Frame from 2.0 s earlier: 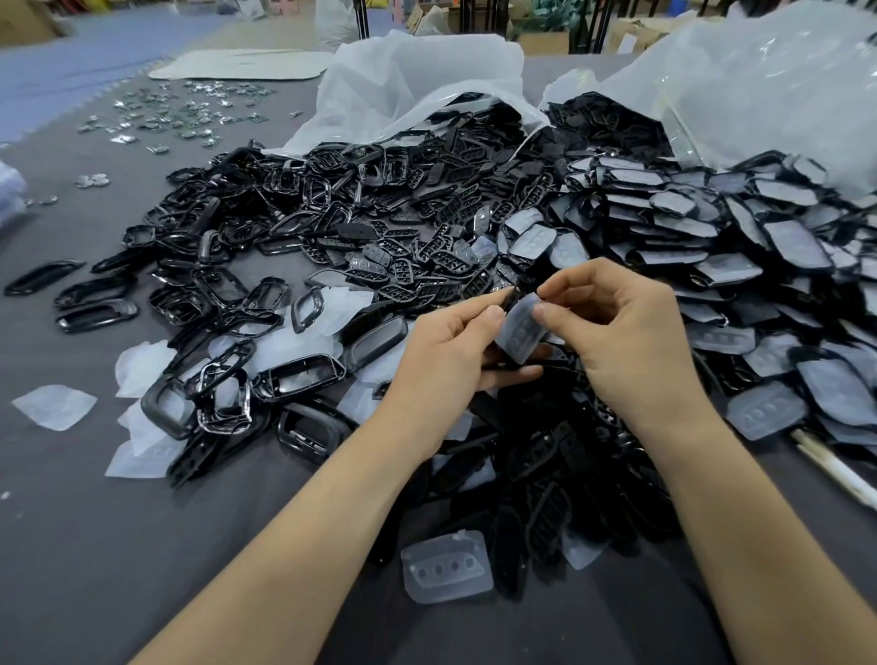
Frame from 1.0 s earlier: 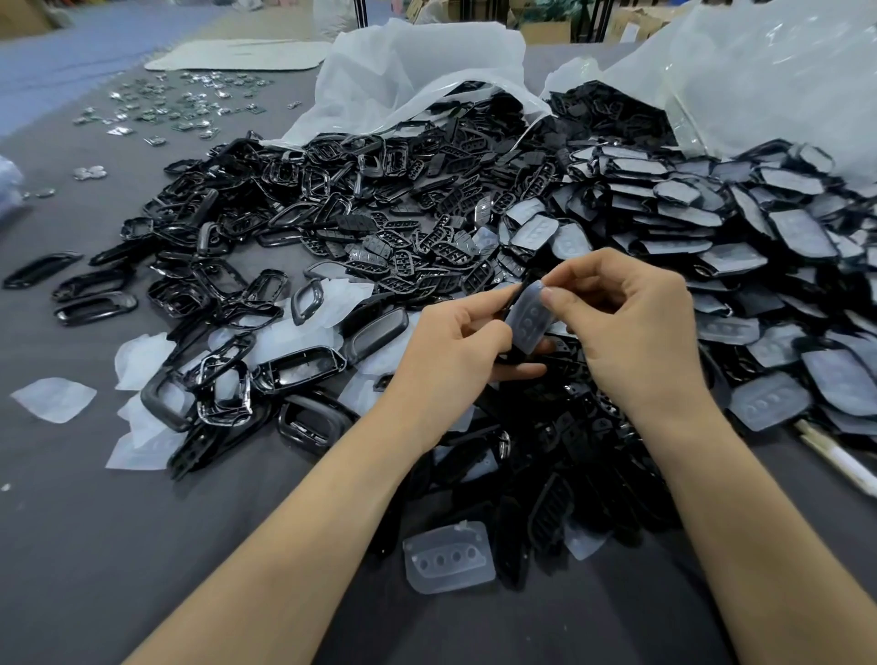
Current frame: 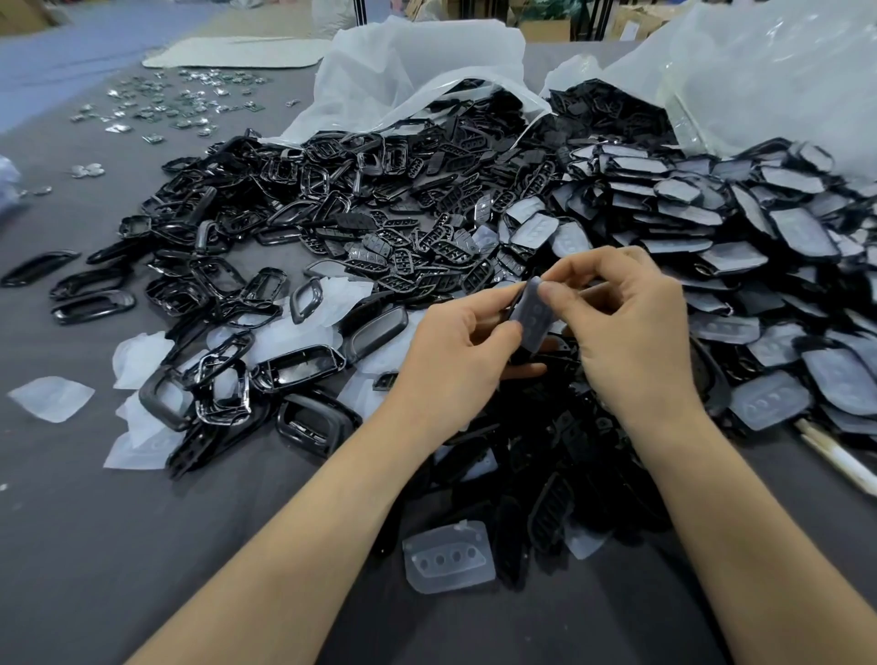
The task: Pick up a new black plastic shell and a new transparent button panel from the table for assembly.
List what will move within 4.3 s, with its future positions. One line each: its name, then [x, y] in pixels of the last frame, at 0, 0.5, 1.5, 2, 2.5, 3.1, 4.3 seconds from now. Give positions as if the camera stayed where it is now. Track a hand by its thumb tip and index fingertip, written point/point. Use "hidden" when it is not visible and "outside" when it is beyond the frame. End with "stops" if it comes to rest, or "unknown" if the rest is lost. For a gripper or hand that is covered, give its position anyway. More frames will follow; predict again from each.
black plastic key shell: [526, 317] [536, 321] [530, 308] [541, 307] [536, 306] [548, 297] [526, 316]
left hand: [517, 322]/[557, 278] [541, 332]/[561, 282] [516, 311]/[551, 282] [518, 317]/[543, 271] [517, 317]/[538, 268] [539, 329]/[553, 287] [506, 296]/[523, 286]
right hand: [537, 279]/[544, 276] [546, 282]/[552, 288] [535, 287]/[543, 272] [563, 256]/[548, 281] [539, 285]/[544, 280] [551, 279]/[557, 265] [536, 283]/[537, 288]

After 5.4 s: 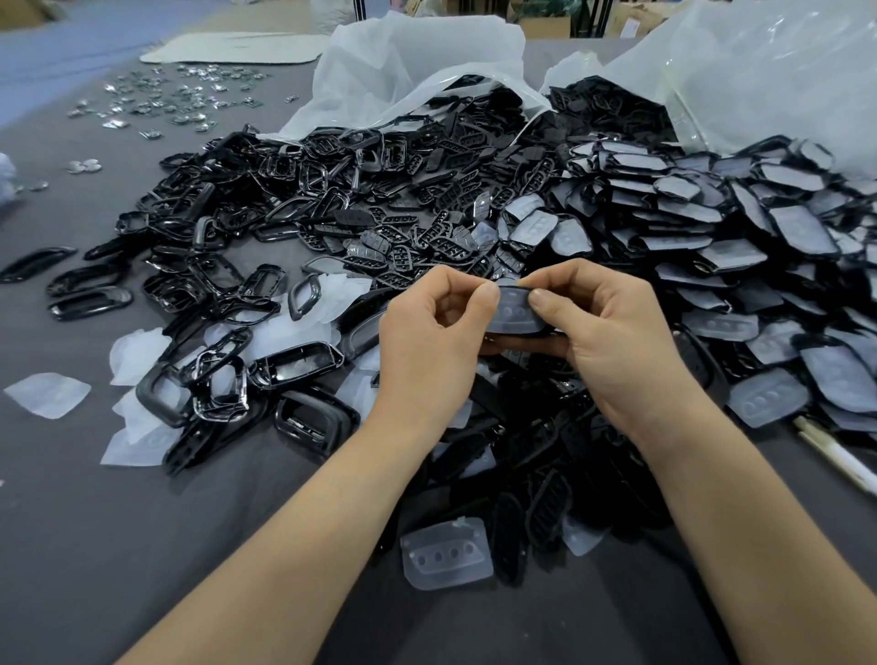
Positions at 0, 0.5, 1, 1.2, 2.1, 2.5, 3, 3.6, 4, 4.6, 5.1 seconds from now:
black plastic key shell: [515, 313] [520, 316] [513, 320] [508, 313] [530, 286] [519, 277] [520, 282] [523, 279] [525, 280] [523, 295] [518, 284]
translucent button panel: [513, 310] [520, 316] [509, 319] [504, 312] hidden hidden hidden hidden [534, 270] [520, 291] [572, 240]
left hand: [491, 282]/[500, 296] [512, 284]/[508, 303] [497, 283]/[491, 318] [493, 275]/[489, 310] [519, 297]/[539, 259] [506, 284]/[516, 264] [509, 289]/[516, 269] [503, 297]/[515, 272] [510, 291]/[531, 264] [493, 296]/[514, 241] [484, 295]/[515, 254]
right hand: [525, 295]/[520, 292] [528, 293]/[519, 293] [518, 295]/[505, 293] [512, 286]/[504, 297] [570, 251]/[545, 289] [567, 267]/[559, 278] [538, 279]/[543, 281] [539, 277]/[541, 283] [557, 282]/[568, 265] [549, 277]/[548, 261] [598, 234]/[617, 225]

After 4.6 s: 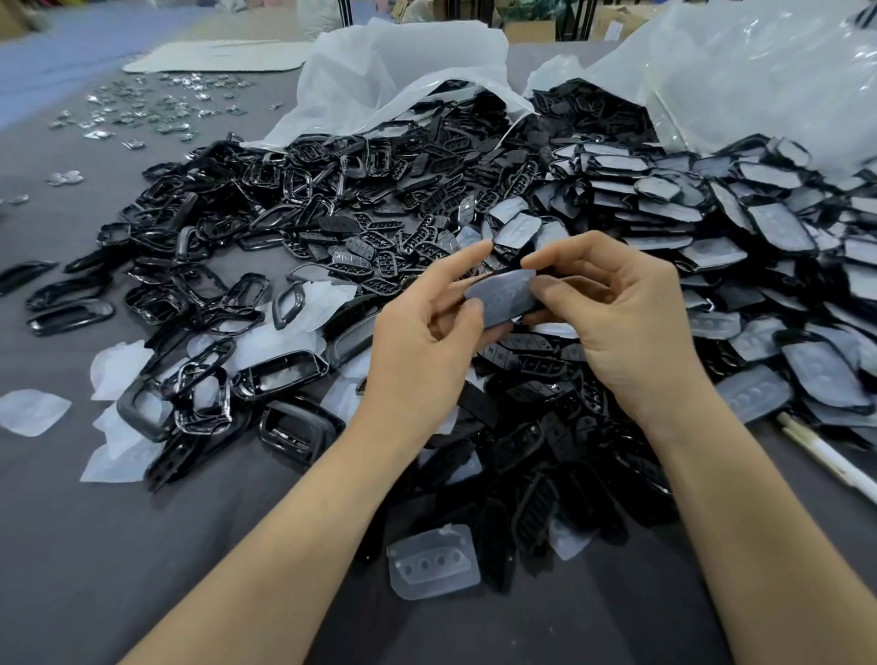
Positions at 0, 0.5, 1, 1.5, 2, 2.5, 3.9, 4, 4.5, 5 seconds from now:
black plastic key shell: [504, 300] [499, 289] [502, 268] [505, 262] [513, 263] [521, 259] [511, 321] stops
translucent button panel: [502, 296] [550, 244] [493, 290] [507, 290] [509, 286] [510, 291] [504, 313] [508, 315] [516, 324] [510, 318]
left hand: [475, 302]/[494, 247] [466, 300]/[495, 259] [494, 298]/[495, 253] [504, 293]/[503, 250] [511, 289]/[515, 248] [512, 282]/[513, 244] [472, 294]/[514, 270] [489, 292]/[520, 278] [498, 314]/[524, 289] [498, 302]/[520, 276]
right hand: [530, 281]/[528, 266] [576, 238]/[594, 229] [516, 287]/[525, 277] [523, 275]/[533, 264] [526, 263]/[540, 254] [548, 272]/[546, 279] [521, 311]/[536, 269] [520, 314]/[533, 271] [522, 328]/[527, 274] [526, 307]/[526, 288]

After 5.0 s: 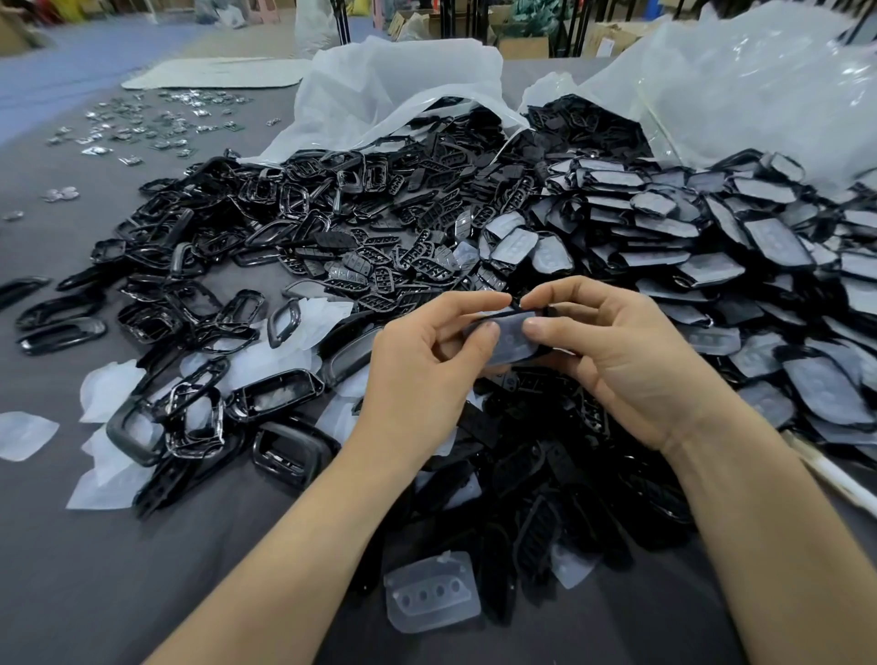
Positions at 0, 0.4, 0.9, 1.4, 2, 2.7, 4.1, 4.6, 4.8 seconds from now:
black plastic key shell: [511, 339] [516, 334] [513, 341] [515, 344] [501, 344] [527, 314] [519, 322] stops
left hand: [497, 321]/[518, 295] [494, 323]/[516, 317] [488, 322]/[509, 319] [493, 319]/[504, 326] [492, 315]/[499, 329] [488, 316]/[497, 326] [492, 314]/[499, 333] [495, 312]/[496, 335] [491, 310]/[493, 336]
right hand: [524, 326]/[524, 306] [524, 321]/[536, 297] [519, 322]/[520, 315] [513, 319]/[510, 314] [495, 305]/[494, 319] [527, 284]/[527, 295] [524, 286]/[518, 305] [520, 299]/[520, 330] [520, 298]/[511, 326]

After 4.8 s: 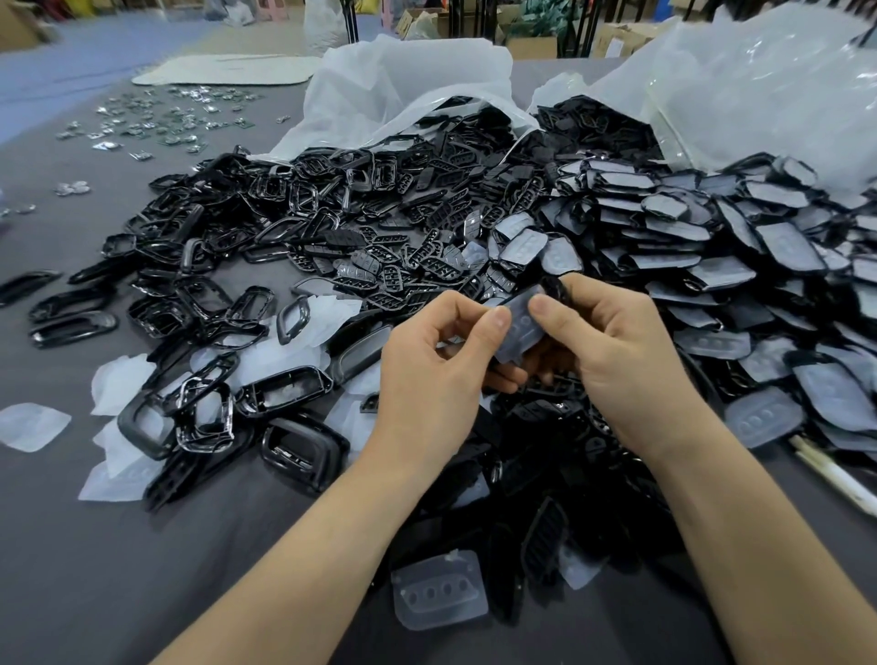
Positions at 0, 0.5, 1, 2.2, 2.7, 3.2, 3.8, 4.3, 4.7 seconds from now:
black plastic key shell: [528, 317] [537, 316] [537, 318] [551, 340] [545, 325] [534, 325] [528, 318] [523, 319] [521, 327]
translucent button panel: [519, 325] [533, 324] [533, 324] [547, 343] [534, 330] [525, 329] [521, 322] stops
left hand: [502, 310]/[503, 336] [512, 314]/[510, 341] [508, 315]/[504, 341] [530, 328]/[526, 353] [532, 340]/[541, 333] [521, 343]/[535, 331] [509, 333]/[517, 294] [508, 330]/[509, 299] [508, 320]/[514, 320]
right hand: [531, 298]/[521, 326] [540, 314]/[536, 333] [540, 304]/[538, 331] [559, 315]/[559, 326] [546, 307]/[534, 319] [543, 306]/[521, 297] [541, 319]/[514, 286] [540, 328]/[513, 283] [531, 306]/[526, 306]

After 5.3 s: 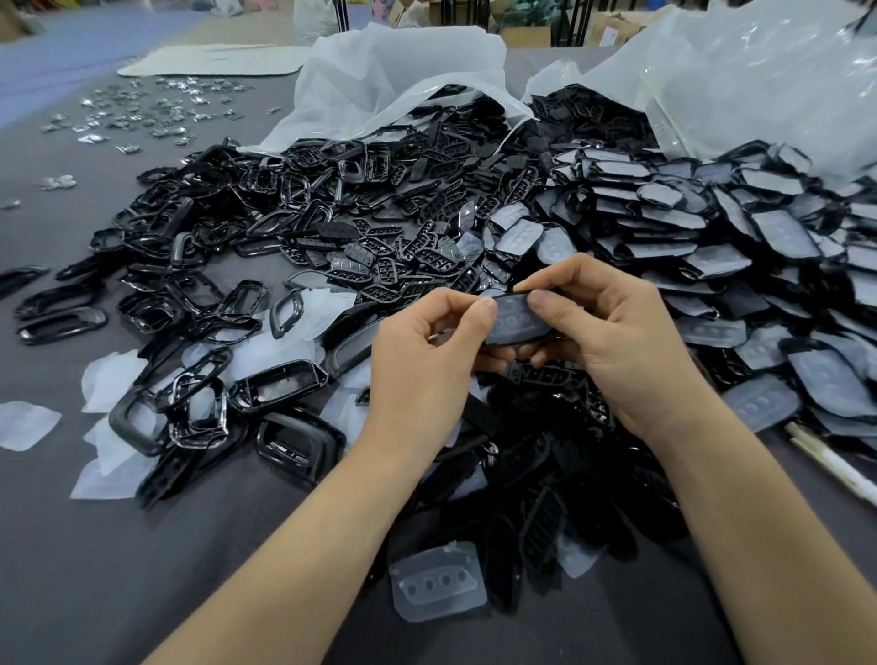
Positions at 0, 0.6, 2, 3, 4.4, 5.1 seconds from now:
black plastic key shell: [518, 321] [517, 318] [507, 310] [491, 290] [514, 304] [504, 317]
translucent button panel: [515, 319] [514, 318] [505, 307] [543, 360] hidden hidden
left hand: [490, 301]/[503, 322] [482, 298]/[502, 303] [510, 320]/[492, 301] [471, 293]/[488, 257] [499, 314]/[498, 281] [499, 314]/[512, 316]
right hand: [526, 295]/[520, 296] [531, 290]/[518, 292] [526, 294]/[537, 287] [520, 268]/[502, 310] [528, 287]/[515, 295] [504, 306]/[503, 315]

